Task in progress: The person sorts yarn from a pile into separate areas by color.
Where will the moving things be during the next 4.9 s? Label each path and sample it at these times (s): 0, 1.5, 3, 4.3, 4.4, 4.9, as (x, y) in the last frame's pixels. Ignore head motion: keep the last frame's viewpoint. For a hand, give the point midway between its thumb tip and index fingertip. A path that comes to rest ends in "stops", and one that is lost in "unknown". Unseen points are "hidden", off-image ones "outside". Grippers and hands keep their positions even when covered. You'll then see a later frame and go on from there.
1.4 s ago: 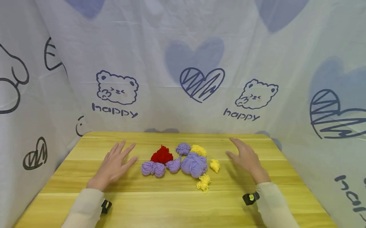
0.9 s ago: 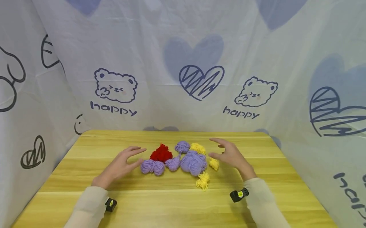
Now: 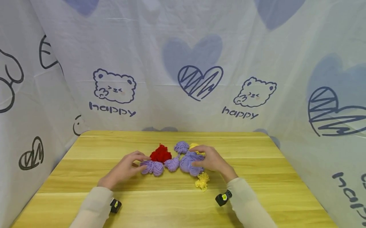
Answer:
large purple yarn ball: (192, 163) (191, 164) (195, 157) (221, 148) (224, 148) (232, 149)
right hand: (188, 155) (186, 163) (192, 157) (217, 147) (219, 147) (228, 147)

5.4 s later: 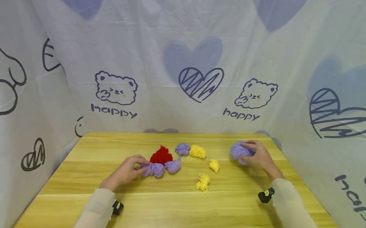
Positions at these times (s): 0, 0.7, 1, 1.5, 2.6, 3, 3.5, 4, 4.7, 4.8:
large purple yarn ball: (242, 153) (253, 155) (258, 157) stops
left hand: (150, 164) (150, 164) (150, 164) (149, 164) (150, 163) (150, 157) (155, 153) (159, 153) stops
right hand: (237, 149) (248, 151) (252, 152) (254, 153) stops

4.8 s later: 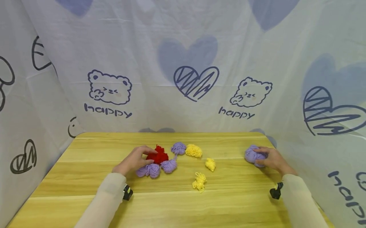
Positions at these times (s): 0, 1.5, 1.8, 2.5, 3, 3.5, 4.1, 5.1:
large red yarn skein: (158, 157) (155, 153) (151, 153) (139, 152) (130, 154) (119, 156) (109, 159) (101, 163)
left hand: (156, 155) (152, 151) (147, 150) (136, 150) (127, 152) (117, 155) (108, 158) (99, 161)

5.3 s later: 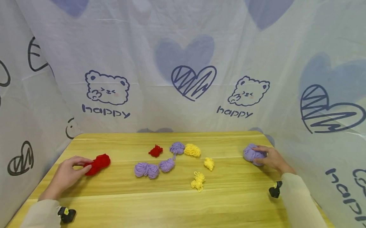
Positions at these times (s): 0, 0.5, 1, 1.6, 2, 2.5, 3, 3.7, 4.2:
large red yarn skein: (98, 164) (95, 165) (91, 167) stops
left hand: (97, 162) (94, 163) (90, 165) (90, 165) (90, 166) (89, 165) (95, 157) (112, 152) (125, 150)

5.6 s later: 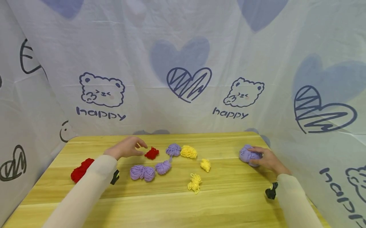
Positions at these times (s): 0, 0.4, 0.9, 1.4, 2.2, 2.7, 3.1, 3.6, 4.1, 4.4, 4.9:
small red yarn bundle: (152, 153) (152, 153) (153, 154) (152, 155) (149, 152) (140, 151) (132, 152) (127, 154) (121, 155) (117, 156) (111, 158)
left hand: (147, 149) (152, 149) (155, 152) (154, 154) (151, 151) (142, 150) (135, 150) (130, 152) (124, 153) (120, 154) (115, 156)

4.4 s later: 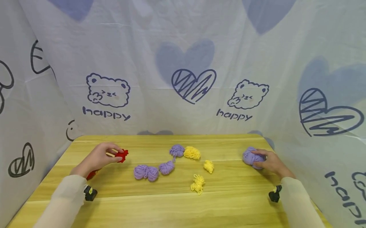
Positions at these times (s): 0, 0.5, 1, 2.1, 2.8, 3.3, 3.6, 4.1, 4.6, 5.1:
small red yarn bundle: (121, 156) (115, 158) (111, 162) (107, 166) (106, 167) stops
left hand: (125, 154) (120, 156) (115, 160) (112, 164) (110, 164) stops

